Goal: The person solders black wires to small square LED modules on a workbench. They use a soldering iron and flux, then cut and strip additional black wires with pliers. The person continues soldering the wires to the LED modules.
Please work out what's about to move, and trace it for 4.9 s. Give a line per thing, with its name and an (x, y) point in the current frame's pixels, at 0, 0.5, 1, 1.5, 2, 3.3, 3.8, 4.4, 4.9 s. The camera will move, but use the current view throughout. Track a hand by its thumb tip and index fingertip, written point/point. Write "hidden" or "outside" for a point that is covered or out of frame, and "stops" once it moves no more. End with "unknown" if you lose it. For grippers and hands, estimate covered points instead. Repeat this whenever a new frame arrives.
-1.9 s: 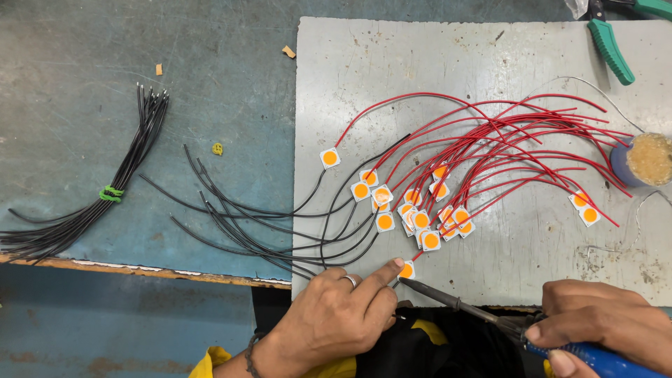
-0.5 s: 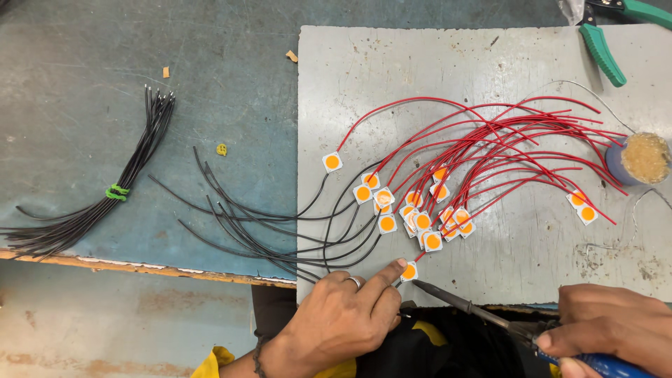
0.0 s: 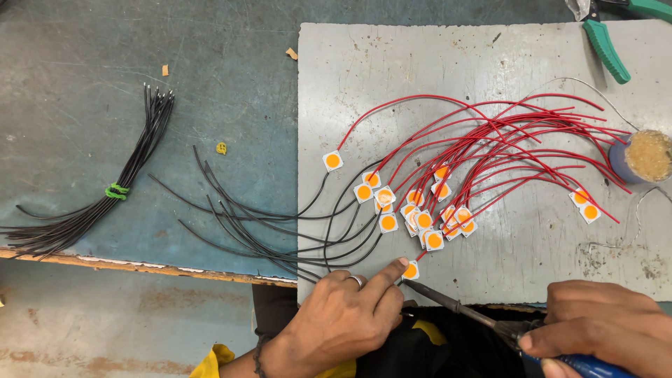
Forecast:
blue-handled soldering iron: (509, 331) (521, 332) (510, 332) (558, 308) (568, 298) (500, 239) (487, 253) (476, 256) (461, 260)
square LED module with red lead: (410, 270) (410, 270) (410, 270) (389, 228) stops
square LED module with red lead: hidden hidden hidden hidden hidden (447, 267) (429, 274) (429, 274) (420, 278)
single black wire: (399, 283) (399, 284) (399, 284) (356, 287) (356, 287) hidden hidden hidden hidden
single black wire: hidden hidden hidden (364, 267) (366, 263) (369, 261) (398, 298) (408, 304) (404, 292)
left hand: (392, 310)/(374, 305) (394, 310)/(374, 306) (392, 311)/(373, 305) (371, 297)/(379, 236) (337, 283)/(353, 260) (359, 267)/(356, 259) (391, 304)/(389, 295) (400, 311)/(400, 305) (393, 307)/(386, 299)
right hand: (533, 362)/(533, 339) (539, 356)/(537, 343) (543, 361)/(539, 341) (598, 315)/(593, 293) (610, 325)/(608, 302) (449, 286)/(486, 268) (440, 293)/(481, 275) (457, 287)/(479, 276) (436, 291)/(455, 278)

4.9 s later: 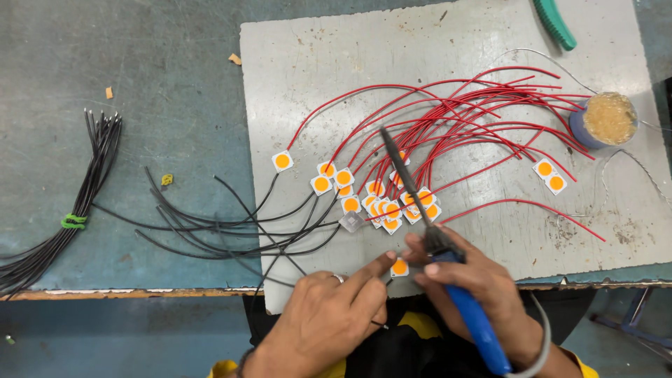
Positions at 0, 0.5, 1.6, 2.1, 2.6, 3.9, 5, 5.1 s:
blue-handled soldering iron: (438, 244) (581, 313) (530, 318) (515, 315) (526, 314) (526, 311) (529, 309) (523, 310)
right hand: (418, 279)/(430, 264) (612, 324)/(609, 296) (569, 342)/(552, 319) (546, 336)/(538, 317) (564, 334)/(551, 313) (561, 332)/(550, 312) (569, 327)/(555, 309) (560, 328)/(548, 309)

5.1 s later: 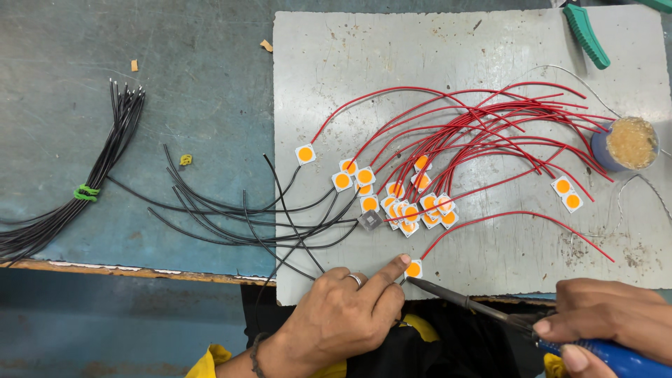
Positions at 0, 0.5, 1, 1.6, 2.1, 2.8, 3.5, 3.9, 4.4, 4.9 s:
blue-handled soldering iron: (523, 324) (530, 328) (522, 323) (544, 327) (570, 247) (513, 206) (490, 201) (481, 176) (472, 207) (461, 231)
square LED module with red lead: (413, 270) (413, 270) (413, 270) (413, 270) (390, 243) (368, 199) stops
square LED module with red lead: hidden hidden hidden hidden hidden hidden (440, 239) (441, 240) (437, 237) (418, 257)
single black wire: (401, 282) (401, 283) (401, 282) (401, 283) (367, 265) hidden hidden hidden hidden hidden
single black wire: hidden hidden hidden hidden hidden hidden (375, 259) (379, 260) (379, 253) (397, 282)
left hand: (389, 297)/(373, 305) (389, 297)/(373, 305) (389, 297)/(373, 305) (391, 302)/(375, 304) (371, 270)/(360, 266) (337, 250)/(336, 228) (375, 265)/(369, 257) (379, 267)/(373, 256) (377, 259)/(370, 258) (390, 294)/(380, 288)
right hand: (558, 346)/(548, 326) (569, 343)/(557, 328) (558, 345)/(548, 325) (595, 348)/(576, 327) (581, 316)/(577, 274) (467, 242)/(495, 225) (451, 237)/(473, 219) (437, 220)/(468, 195) (446, 247)/(460, 227) (430, 267)/(448, 252)

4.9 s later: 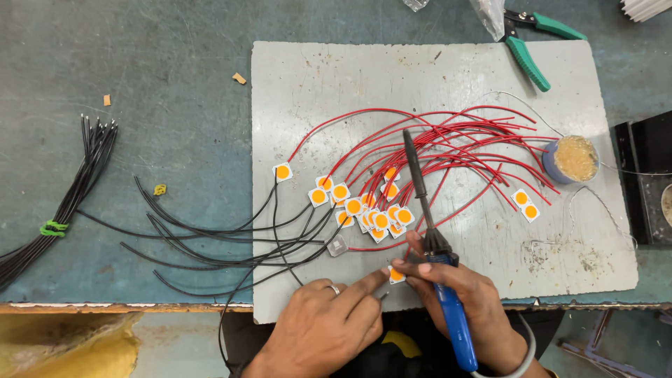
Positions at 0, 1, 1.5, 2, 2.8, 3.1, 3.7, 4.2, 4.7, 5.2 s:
blue-handled soldering iron: (436, 245) (564, 319) (503, 320) (494, 327) (495, 326) (486, 327) (496, 335) (543, 334) (608, 364) (627, 355)
single black wire: (379, 299) (386, 287) (388, 286) (387, 284) (388, 283) (388, 283) (389, 283) (391, 285) (386, 289) (381, 290)
left hand: (373, 312)/(362, 307) (383, 313)/(368, 305) (384, 308)/(369, 306) (384, 304)/(368, 306) (386, 307)/(371, 304) (386, 306)/(373, 301) (388, 306)/(375, 300) (387, 305)/(374, 304) (377, 302)/(366, 302) (369, 298)/(357, 305)
right hand: (410, 282)/(425, 265) (600, 337)/(594, 315) (529, 327)/(532, 317) (518, 341)/(524, 333) (513, 336)/(517, 329) (498, 346)/(504, 331) (511, 350)/(519, 339) (582, 360)/(575, 340) outside/(634, 361) outside/(642, 373)

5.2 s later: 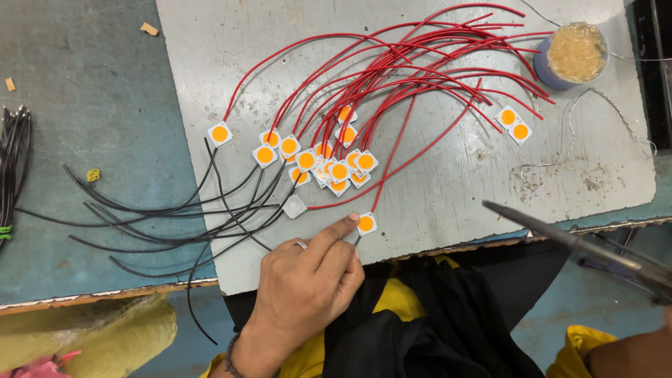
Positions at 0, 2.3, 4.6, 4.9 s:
square LED module with red lead: (365, 224) (327, 200) hidden hidden
single black wire: (356, 243) (275, 244) hidden hidden
bunch of LED modules with red and black wires: (277, 149) (280, 147) hidden outside
left hand: (349, 252)/(335, 261) (312, 232)/(216, 169) unknown
right hand: outside/(660, 286) (631, 152)/(640, 136) (345, 147)/(330, 115) (359, 153)/(343, 118)

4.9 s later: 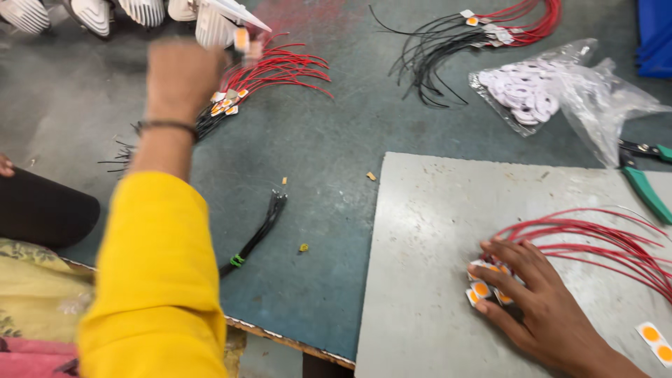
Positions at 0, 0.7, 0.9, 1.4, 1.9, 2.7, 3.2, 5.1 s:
bundle of black wires with green tie: (237, 261) (237, 261) (249, 277) (253, 277) (303, 275) outside outside (270, 321)
bunch of LED modules with red and black wires: (239, 44) (232, 100) stops
left hand: (232, 53)/(228, 57) (295, 260)/(252, 225) (279, 264)/(224, 238) (276, 258)/(252, 226) (315, 255)/(301, 251) outside outside (281, 322)/(270, 323)
right hand: (482, 306)/(475, 271) outside/(559, 360) outside outside outside outside outside outside

